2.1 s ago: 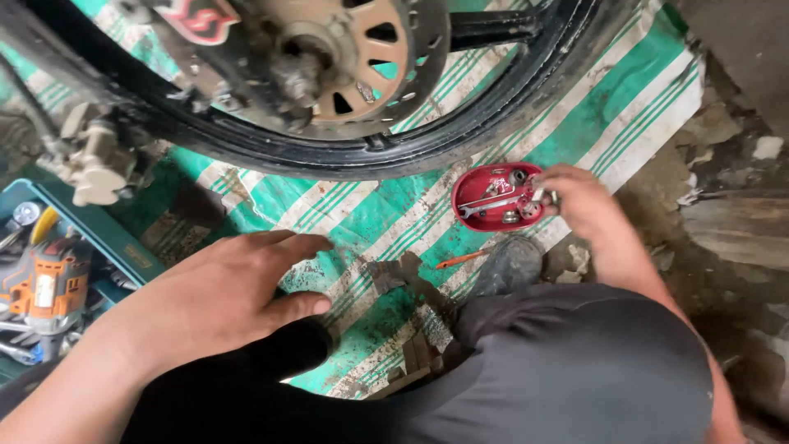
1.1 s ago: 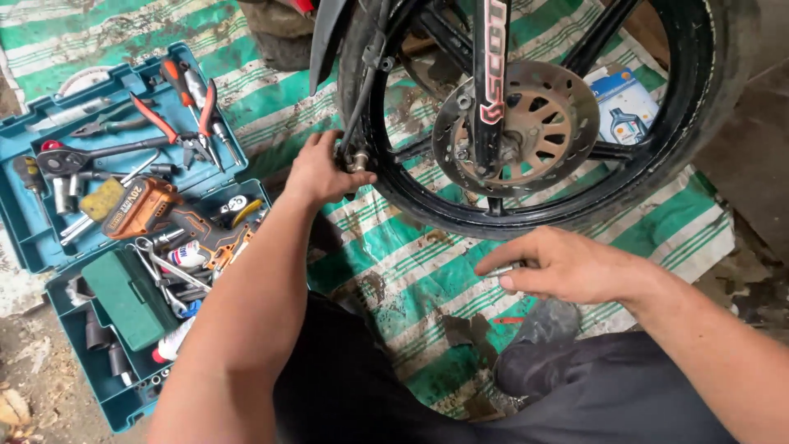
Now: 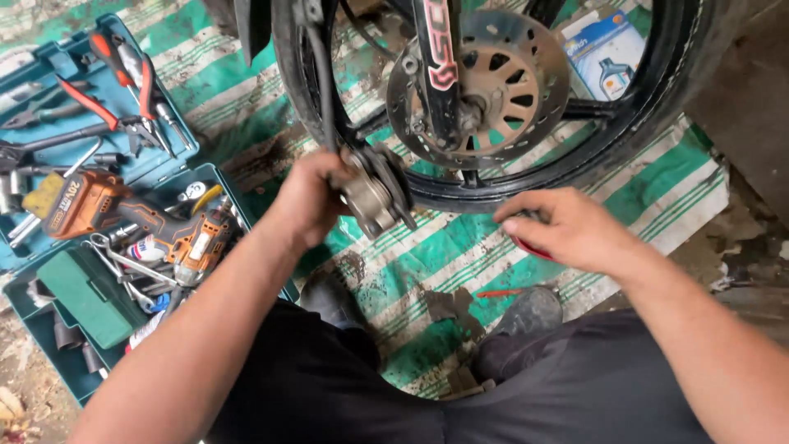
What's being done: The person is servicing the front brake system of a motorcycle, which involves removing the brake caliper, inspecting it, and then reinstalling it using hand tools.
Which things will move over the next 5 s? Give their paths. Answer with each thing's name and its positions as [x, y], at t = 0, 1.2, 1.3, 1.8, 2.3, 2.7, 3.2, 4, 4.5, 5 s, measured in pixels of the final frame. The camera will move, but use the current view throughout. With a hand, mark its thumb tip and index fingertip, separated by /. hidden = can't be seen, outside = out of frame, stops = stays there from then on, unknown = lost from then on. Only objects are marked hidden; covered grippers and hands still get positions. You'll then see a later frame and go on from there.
silver brake caliper: [372, 195] [425, 238] [427, 237] [359, 152] [361, 139] [373, 124] [361, 90] [408, 162] [424, 180] [417, 211]
caliper mounting bolt: [518, 220] [472, 214] [472, 214] [547, 196] [538, 212] [535, 213] [538, 220] hidden hidden hidden
left hand: [346, 176]/[350, 164] [401, 241]/[390, 208] [408, 237]/[392, 206] [336, 125]/[327, 125] [373, 147]/[347, 134] [385, 133]/[358, 118] [376, 99]/[349, 75] [423, 154]/[386, 135] [437, 163]/[405, 151] [422, 146]/[412, 160]
right hand: [515, 235]/[501, 224] [462, 248]/[469, 208] [462, 249]/[469, 207] [536, 223]/[520, 188] [527, 226]/[514, 206] [531, 228]/[517, 213] [538, 227]/[523, 226] [418, 215]/[438, 145] [400, 217]/[430, 179] [401, 223]/[420, 215]

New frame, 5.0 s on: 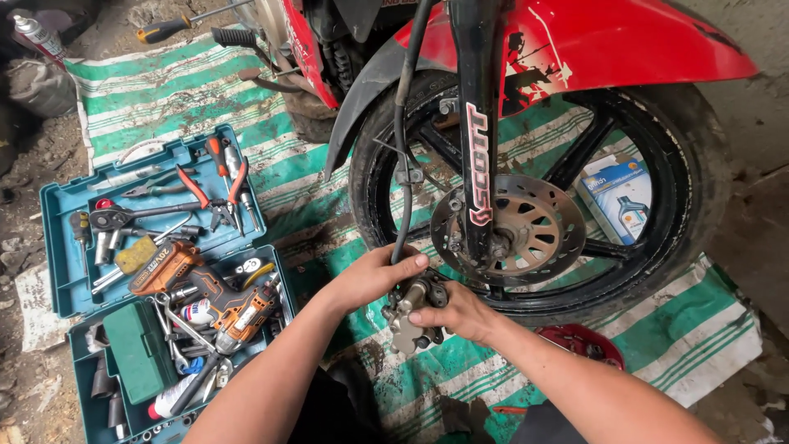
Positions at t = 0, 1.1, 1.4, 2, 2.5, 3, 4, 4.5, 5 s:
silver brake caliper: [415, 311] [428, 309] [388, 271] [367, 219] [384, 216] [402, 222] [426, 224] stops
black motorcycle front wheel with brake disc: [510, 227] [510, 227] [510, 227] [510, 227] [510, 227] [510, 227] [510, 227] [492, 225] [491, 225]
left hand: [428, 260]/[420, 266] [444, 305]/[418, 272] [389, 249]/[377, 251] [360, 192]/[368, 184] [382, 196]/[376, 189] [407, 200]/[388, 198] [446, 227]/[428, 194] [416, 201]/[418, 196] [411, 191]/[414, 192]
right hand: [401, 317]/[419, 313] [417, 289]/[426, 306] [421, 290]/[428, 300] [461, 345]/[462, 336] [465, 348]/[465, 345] [471, 346]/[472, 347] [464, 327]/[465, 330] [469, 326]/[465, 330] [471, 340]/[469, 342]

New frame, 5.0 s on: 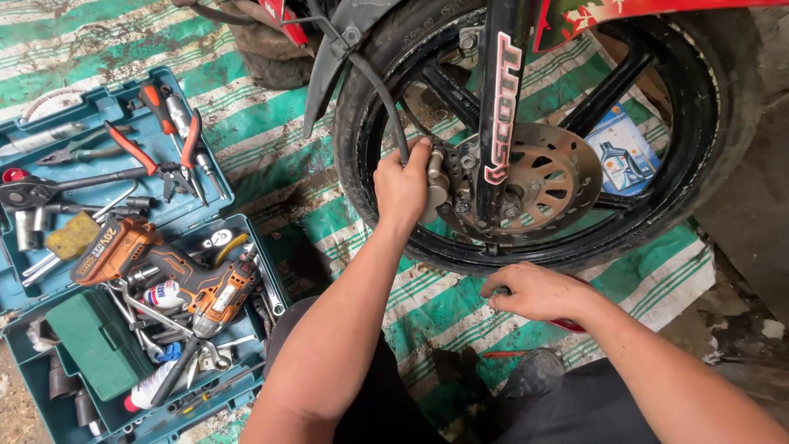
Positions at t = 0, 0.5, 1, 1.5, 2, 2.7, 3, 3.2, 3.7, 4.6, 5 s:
caliper mounting bolt: [498, 292] [493, 294] [497, 282] [505, 278] [505, 278] [496, 265] [491, 263] [488, 268] [482, 259] [486, 197] [466, 181]
caliper mounting bolt: hidden hidden hidden hidden [527, 281] [519, 265] [517, 263] [514, 267] [509, 261] [516, 224] hidden
left hand: [429, 142]/[427, 143] [430, 145]/[429, 148] [430, 146]/[437, 147] [455, 159]/[437, 142] [446, 142]/[439, 137] [447, 152]/[446, 138] [449, 148]/[449, 121] [452, 151]/[458, 129] [445, 159]/[449, 144] stops
right hand: [495, 301]/[488, 301] [491, 301]/[489, 303] [498, 285]/[490, 284] [508, 283]/[493, 280] [516, 291]/[501, 272] [500, 273]/[490, 261] [498, 269]/[485, 257] [497, 275]/[482, 263] [489, 269]/[473, 256] [486, 217]/[485, 197] [469, 199]/[475, 183]

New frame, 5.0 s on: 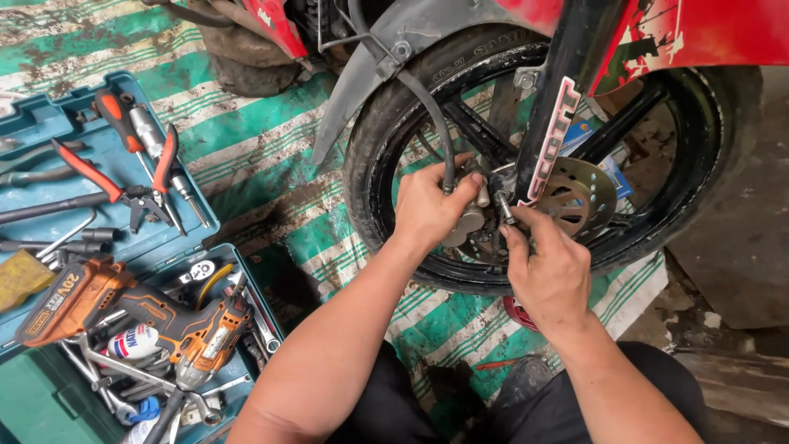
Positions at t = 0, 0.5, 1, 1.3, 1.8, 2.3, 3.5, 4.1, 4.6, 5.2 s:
caliper mounting bolt: hidden hidden hidden [528, 237] [529, 243] [527, 238] [544, 247] [523, 238] hidden hidden
right hand: [508, 229]/[515, 212] [501, 217]/[511, 204] [497, 210]/[498, 202] [500, 214]/[510, 197] [502, 213]/[506, 199] [494, 209]/[509, 201] [503, 226]/[516, 203] [506, 209]/[508, 198] stops

